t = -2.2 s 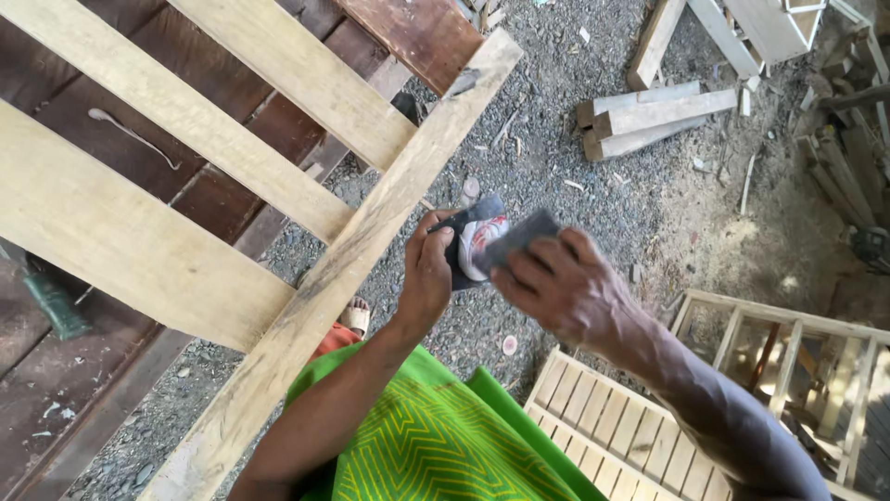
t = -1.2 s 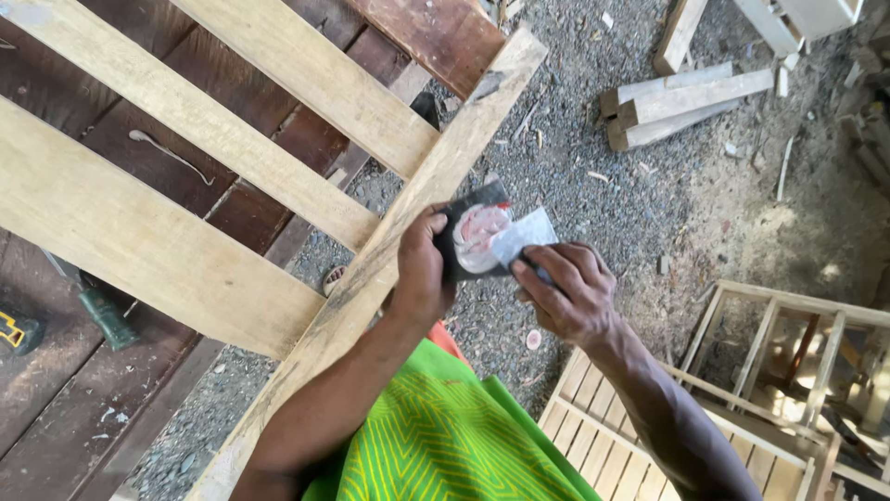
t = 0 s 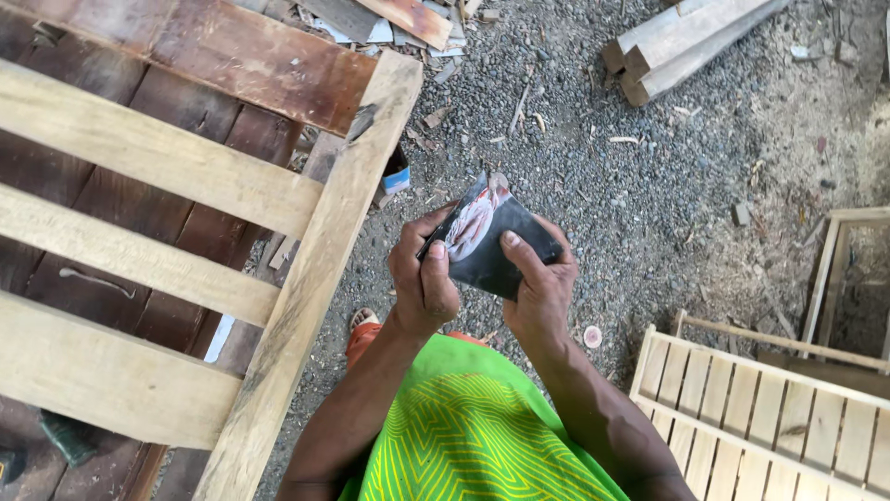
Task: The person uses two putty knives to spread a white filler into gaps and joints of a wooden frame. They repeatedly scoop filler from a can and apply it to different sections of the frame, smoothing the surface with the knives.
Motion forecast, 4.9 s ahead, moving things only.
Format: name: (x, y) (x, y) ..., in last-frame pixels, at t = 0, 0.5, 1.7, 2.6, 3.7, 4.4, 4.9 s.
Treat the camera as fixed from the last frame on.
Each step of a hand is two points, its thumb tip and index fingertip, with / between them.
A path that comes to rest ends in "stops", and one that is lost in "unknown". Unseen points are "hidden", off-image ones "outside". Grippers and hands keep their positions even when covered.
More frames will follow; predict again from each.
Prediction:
left hand: (435, 248)/(445, 213) (429, 242)/(446, 223) (402, 250)/(419, 225) (410, 240)/(423, 236) (382, 234)/(388, 238) (421, 261)/(428, 256) (422, 235)/(428, 240)
right hand: (512, 240)/(522, 215) (621, 266)/(642, 248) (510, 265)/(518, 234) (536, 245)/(526, 230) (506, 277)/(503, 248) (501, 236)/(511, 211) (502, 293)/(506, 285)

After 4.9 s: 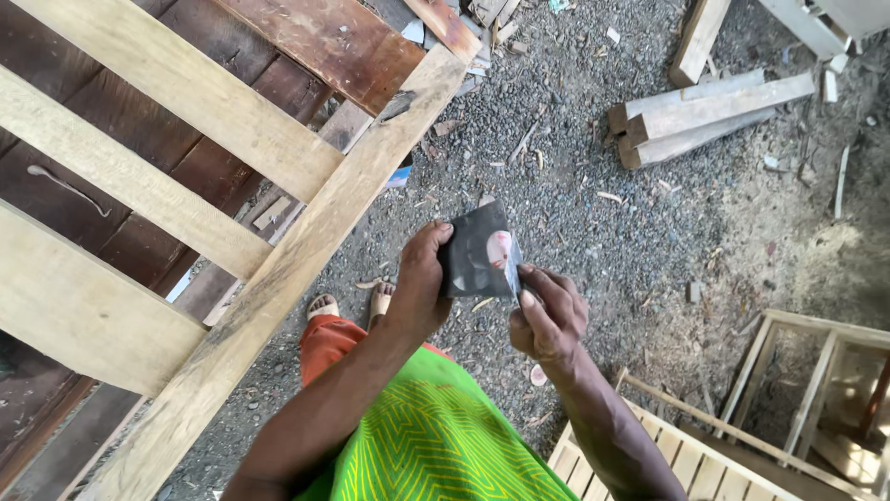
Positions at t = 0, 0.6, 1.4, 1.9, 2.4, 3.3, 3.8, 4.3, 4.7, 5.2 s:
left hand: (446, 230)/(450, 237) (436, 218)/(437, 238) (439, 215)/(447, 224) (439, 224)/(448, 230) (427, 231)/(433, 235) (437, 270)/(448, 261) (440, 234)/(460, 239) (413, 215)/(437, 218) (419, 209)/(439, 216) (422, 223)/(439, 234)
right hand: (514, 304)/(522, 296) (522, 285)/(507, 272) (511, 278)/(501, 267) (520, 276)/(513, 264) (522, 279)/(518, 264) (533, 258)/(543, 243) (505, 302)/(508, 287) (518, 298)/(513, 277) (523, 298)/(526, 265) (541, 319)/(551, 296)

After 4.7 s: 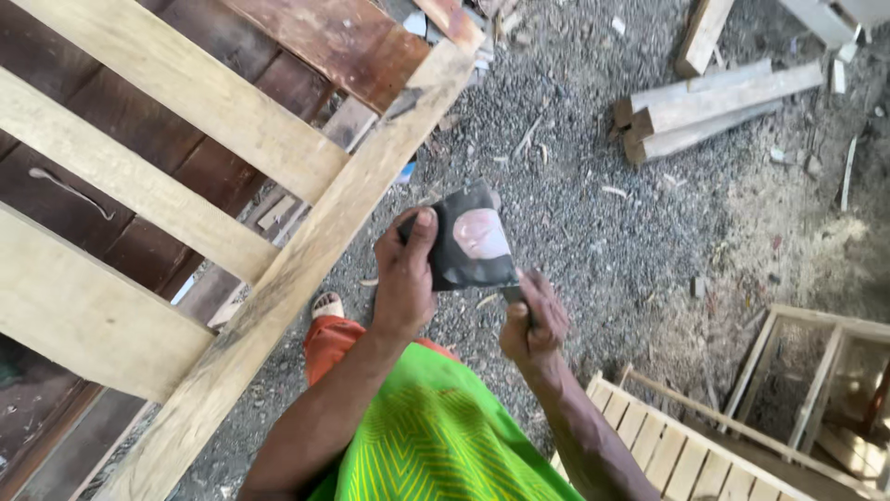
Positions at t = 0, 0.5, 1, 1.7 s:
left hand: (426, 214)/(446, 220) (429, 228)/(446, 239) (433, 257)/(448, 244) (439, 228)/(457, 239)
right hand: (532, 302)/(534, 268) (551, 324)/(561, 300) (526, 287)/(533, 260) (522, 302)/(524, 291)

